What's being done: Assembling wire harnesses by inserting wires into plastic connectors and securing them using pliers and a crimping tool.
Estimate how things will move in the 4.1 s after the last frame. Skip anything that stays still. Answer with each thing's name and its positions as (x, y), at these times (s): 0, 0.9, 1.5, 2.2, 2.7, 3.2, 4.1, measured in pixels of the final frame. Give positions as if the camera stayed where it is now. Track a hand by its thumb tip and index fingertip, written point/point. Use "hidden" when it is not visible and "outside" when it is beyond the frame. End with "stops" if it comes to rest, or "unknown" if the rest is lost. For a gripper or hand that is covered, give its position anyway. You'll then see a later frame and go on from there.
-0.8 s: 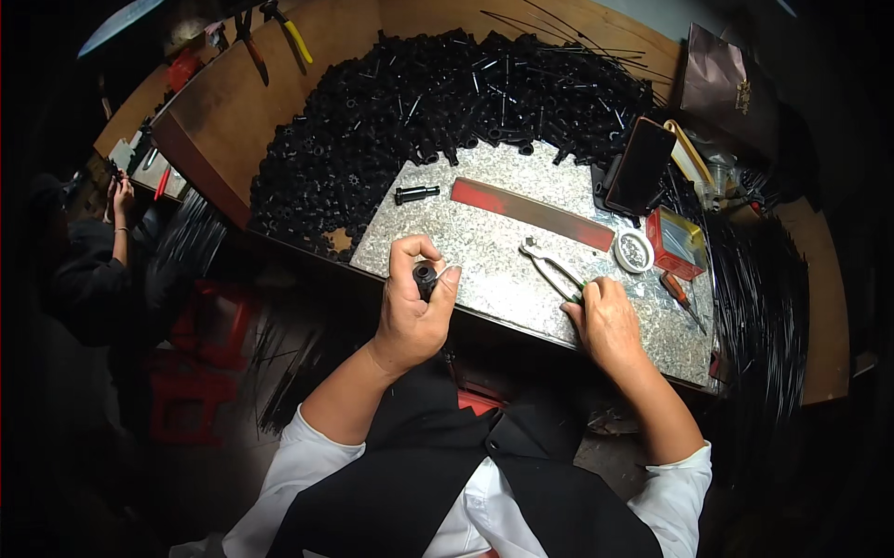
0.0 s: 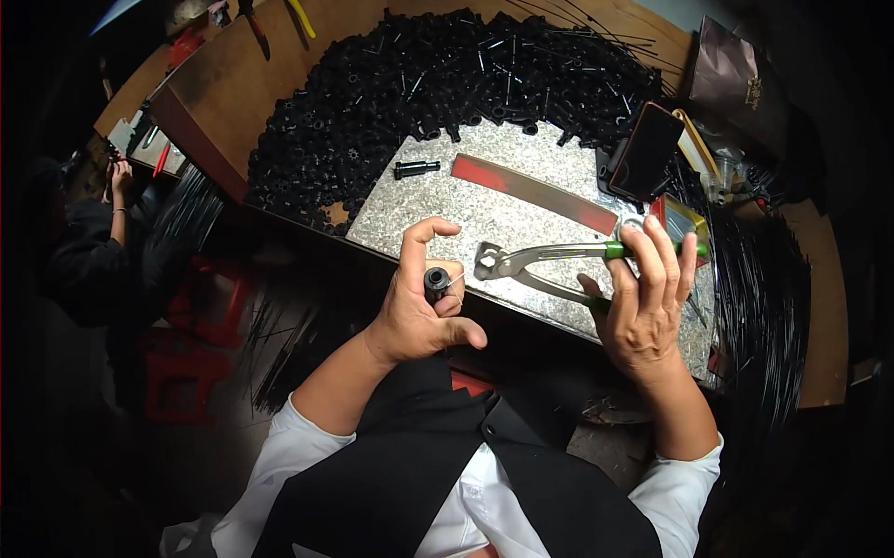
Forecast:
green-handled metal pincer pliers: (562, 265) (546, 385) (519, 352) (519, 335) (638, 238) (598, 209) (646, 193)
black cylindrical plastic connector: (436, 282) (474, 329) (450, 314) (449, 306) (433, 305) (420, 312) (446, 312)
left hand: (491, 331)/(456, 233) (506, 384)/(500, 333) (493, 373)/(484, 322) (492, 360)/(484, 297) (475, 352)/(461, 273) (458, 365)/(444, 268) (497, 343)/(476, 268)
right hand: (591, 276)/(614, 260) (560, 443)/(549, 404) (554, 390)/(547, 355) (540, 363)/(537, 340) (643, 256)/(645, 253) (639, 231)/(636, 234) (620, 227)/(617, 236)

